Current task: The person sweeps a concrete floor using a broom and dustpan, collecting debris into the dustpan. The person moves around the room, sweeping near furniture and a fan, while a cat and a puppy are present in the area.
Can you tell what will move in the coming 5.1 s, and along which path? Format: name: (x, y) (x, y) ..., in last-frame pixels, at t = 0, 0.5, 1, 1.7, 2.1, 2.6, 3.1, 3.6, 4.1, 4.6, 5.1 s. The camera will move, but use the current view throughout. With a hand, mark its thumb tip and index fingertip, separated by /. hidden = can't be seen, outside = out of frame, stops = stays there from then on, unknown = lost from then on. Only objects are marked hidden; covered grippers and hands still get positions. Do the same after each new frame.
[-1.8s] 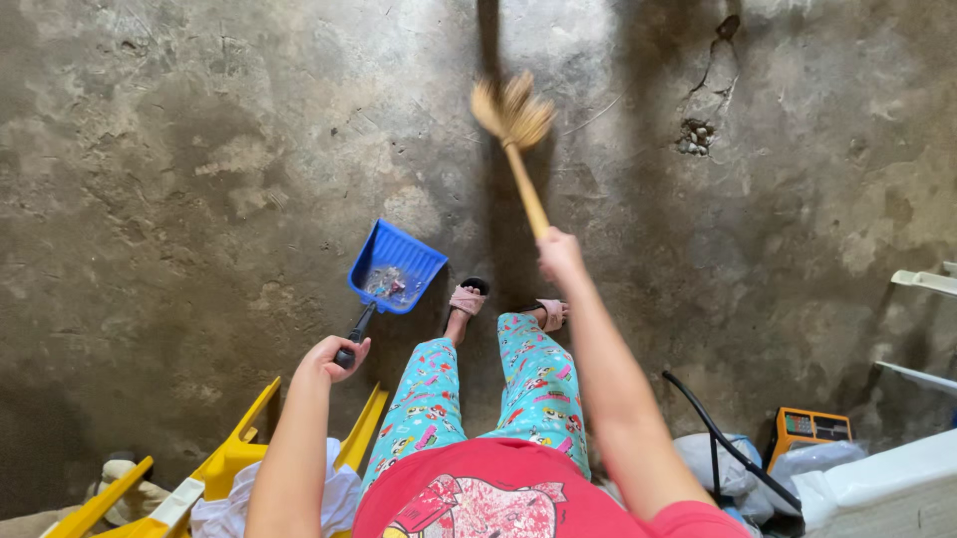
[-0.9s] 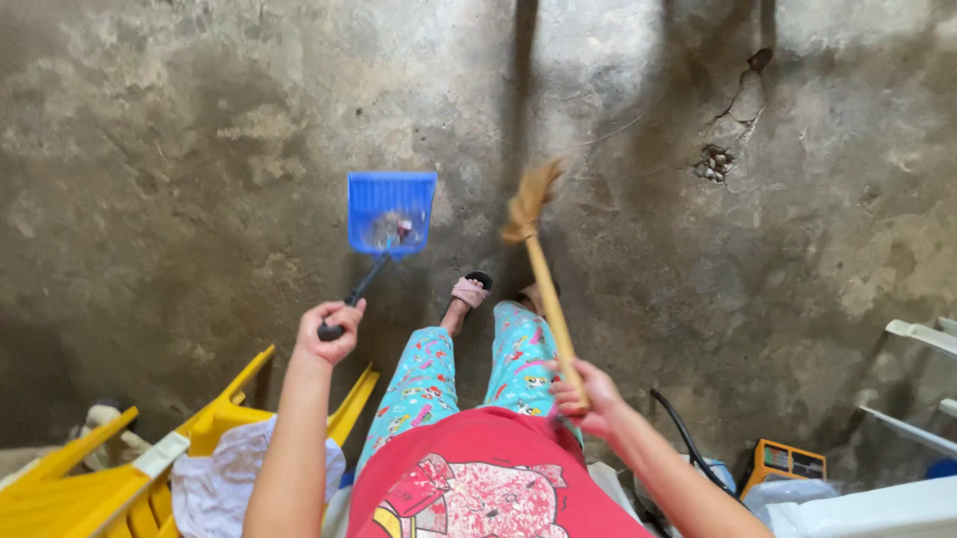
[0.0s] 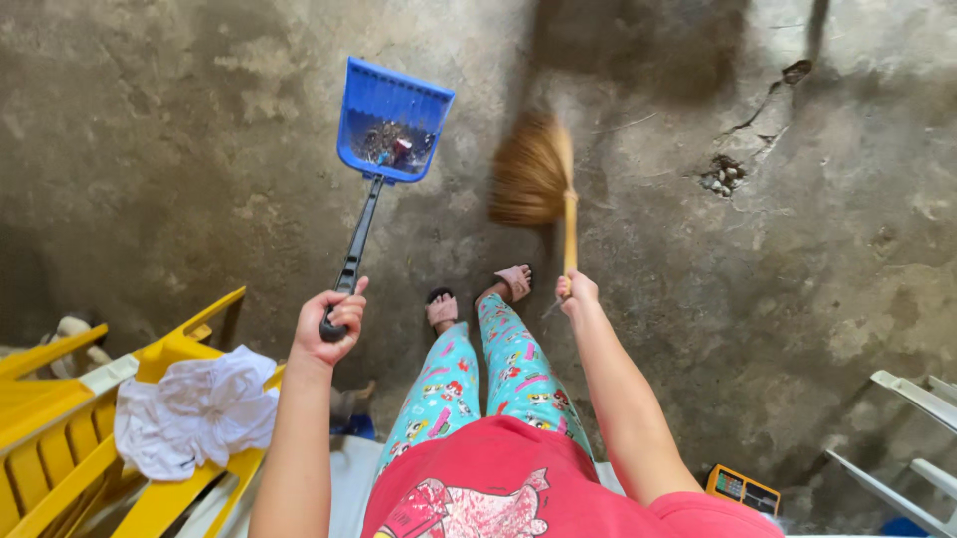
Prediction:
blue dustpan with black handle: (390, 134) (441, 128) (554, 31) outside outside outside outside outside outside outside outside
straw broom with wooden handle: (568, 196) (528, 221) (570, 130) (791, 178) outside (950, 80) outside (828, 284) outside (859, 462) outside
left hand: (341, 293)/(361, 278) (353, 291)/(379, 276) (457, 190)/(477, 182) (647, 8)/(660, 19) outside outside outside outside outside outside outside
right hand: (566, 261)/(562, 267) (478, 319)/(470, 326) (575, 196)/(577, 201) (676, 195)/(667, 199) (675, 61)/(678, 69) (897, 116)/(896, 122) (871, 227)/(870, 253) (829, 256)/(826, 253) (936, 248)/(930, 241) (844, 434)/(842, 434) outside

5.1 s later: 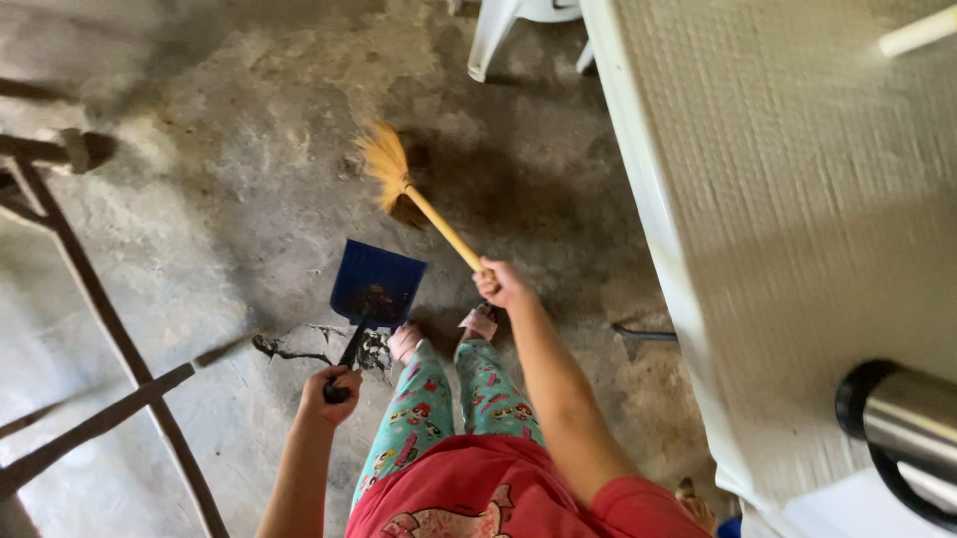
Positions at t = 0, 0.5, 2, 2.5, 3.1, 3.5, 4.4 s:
blue dustpan with black handle: (374, 290) (353, 260) (169, 203) (222, 252) (161, 294) (136, 295) outside
straw broom with wooden handle: (411, 193) (563, 192) (224, 16) (99, 280) (106, 127) (27, 242) outside
left hand: (345, 362)/(350, 365) (336, 335)/(360, 328) (272, 286)/(270, 274) (300, 312)/(303, 305) (242, 337)/(247, 331) (198, 330)/(206, 322) (44, 220)/(58, 215)
right hand: (481, 255)/(479, 265) (556, 250)/(556, 255) (310, 76)/(320, 80) (193, 305)/(202, 298) (157, 172)/(161, 169) (113, 241)/(116, 247) (73, 14)/(78, 11)

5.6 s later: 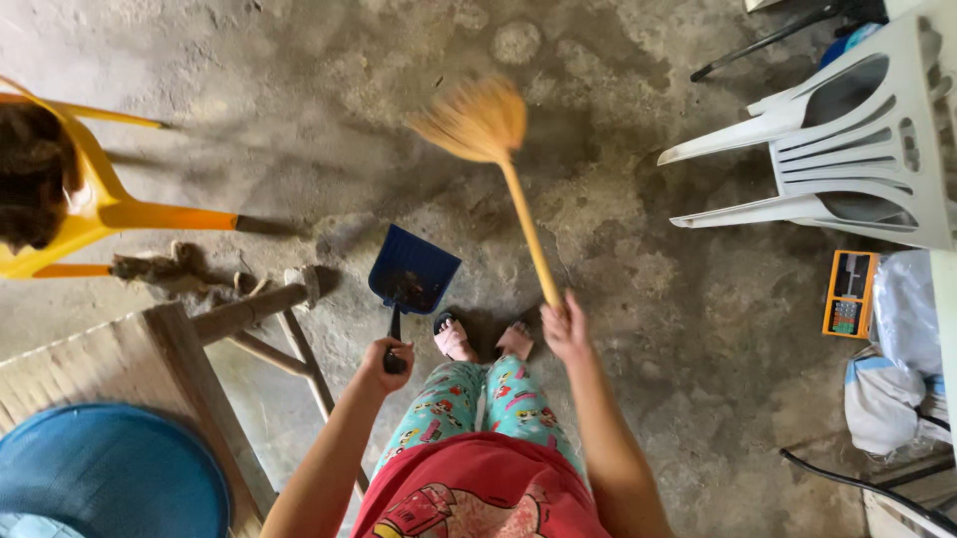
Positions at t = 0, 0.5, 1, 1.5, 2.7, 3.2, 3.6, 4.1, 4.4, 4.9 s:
blue dustpan with black handle: (411, 276) (476, 208) (513, 137) (526, 64) outside outside (517, 41) (565, 114) (517, 119) (388, 104)
straw broom with wooden handle: (505, 163) (641, 224) (575, 21) (706, 15) outside outside (662, 119) outside (527, 11) (426, 58)
left hand: (402, 339)/(408, 340) (449, 279)/(462, 277) (493, 209)/(501, 208) (506, 125)/(515, 127) outside (631, 24)/(623, 10) (660, 90)/(648, 77) (681, 143)/(670, 132) (649, 142)/(636, 131) (555, 106)/(537, 97)
right hand: (566, 288)/(560, 310) (625, 241)/(623, 248) (647, 112)/(651, 122) (689, 56)/(690, 62) outside outside (696, 77)/(705, 68) outside (660, 38)/(663, 38) (482, 28)/(484, 19)

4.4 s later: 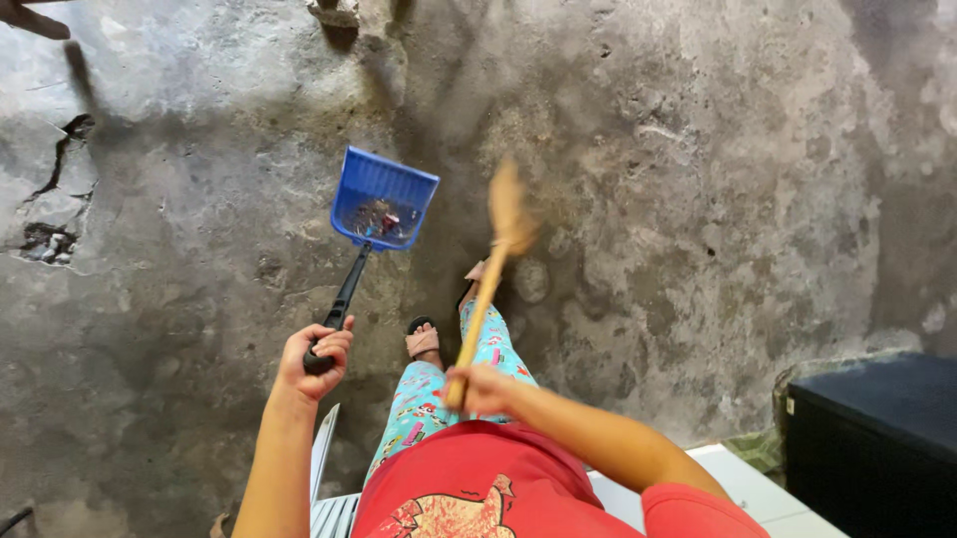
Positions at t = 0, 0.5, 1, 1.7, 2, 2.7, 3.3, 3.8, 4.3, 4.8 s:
blue dustpan with black handle: (381, 206) (412, 77) (437, 90) outside outside outside outside (739, 25) (747, 33) (764, 17)
straw broom with wooden handle: (499, 251) (488, 158) (644, 68) (608, 27) outside outside (693, 190) (735, 130) (788, 187) (726, 281)
left hand: (330, 328)/(346, 318) (373, 235)/(388, 223) (384, 200)/(399, 194) (378, 51)/(389, 57) (393, 15)/(402, 22) outside outside outside (734, 7)/(728, 17) outside
right hand: (449, 365)/(450, 368) (503, 215)/(509, 218) (552, 100)/(556, 110) (569, 44)/(572, 48) outside (645, 1)/(646, 7) (588, 217)/(594, 230) (697, 121)/(689, 120) (689, 201)/(685, 197) (679, 270)/(673, 271)

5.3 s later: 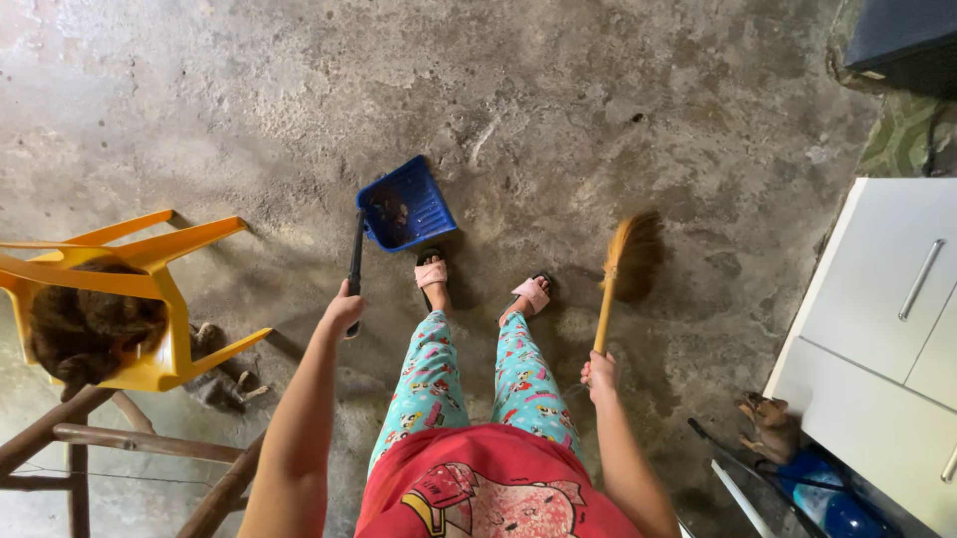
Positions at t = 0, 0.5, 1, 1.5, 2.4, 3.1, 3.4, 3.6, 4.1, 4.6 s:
blue dustpan with black handle: (402, 208) (382, 194) (377, 192) (374, 192) stops
straw broom with wooden handle: (610, 275) (564, 253) (546, 243) (499, 217) (421, 190) stops
left hand: (368, 298)/(356, 274) (361, 292)/(350, 270) (355, 304)/(341, 284) (363, 294)/(349, 276) (353, 289)/(340, 269) (363, 270)/(351, 259) (363, 267)/(340, 265) (369, 270)/(371, 279) (354, 259)/(356, 266) (346, 260)/(347, 268)
right hand: (590, 342)/(592, 345) (547, 320)/(552, 323) (535, 312)/(541, 313) (489, 300)/(494, 298) (444, 300)/(452, 287) (451, 306)/(458, 292) (453, 304)/(460, 291) stops

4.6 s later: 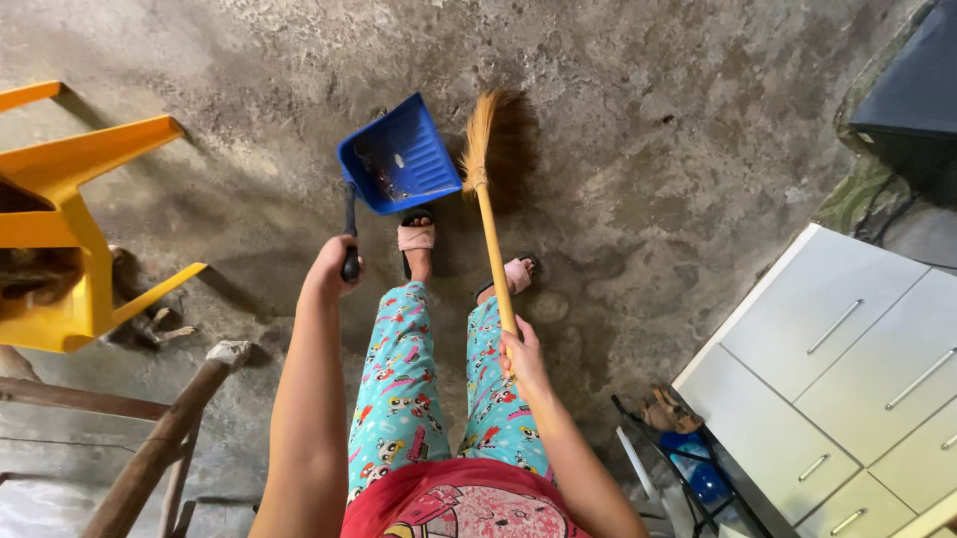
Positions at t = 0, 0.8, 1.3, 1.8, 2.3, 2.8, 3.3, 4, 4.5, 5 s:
blue dustpan with black handle: (393, 160) (396, 154) (389, 160) (388, 165) (385, 169) (382, 168) (366, 168) (379, 168) (389, 174) (401, 166)
straw broom with wooden handle: (481, 185) (473, 179) (469, 184) (467, 189) (468, 197) (450, 206) (430, 216) (447, 218) (458, 221) (471, 221)
left hand: (355, 238)/(354, 249) (345, 257)/(347, 273) (321, 269)/(326, 283) (320, 274)/(325, 287) (312, 282)/(316, 291) (317, 267)/(322, 281) (345, 241)/(349, 256) (370, 233)/(372, 246) (349, 234)/(341, 230) (352, 241)/(350, 236)
right hand: (502, 331)/(506, 313) (498, 324)/(503, 307) (500, 326)/(504, 307) (497, 329)/(503, 310) (498, 340)/(507, 318) (475, 387)/(490, 352) (472, 367)/(478, 330) (485, 348)/(490, 316) (499, 352)/(501, 320) (498, 358)/(504, 324)

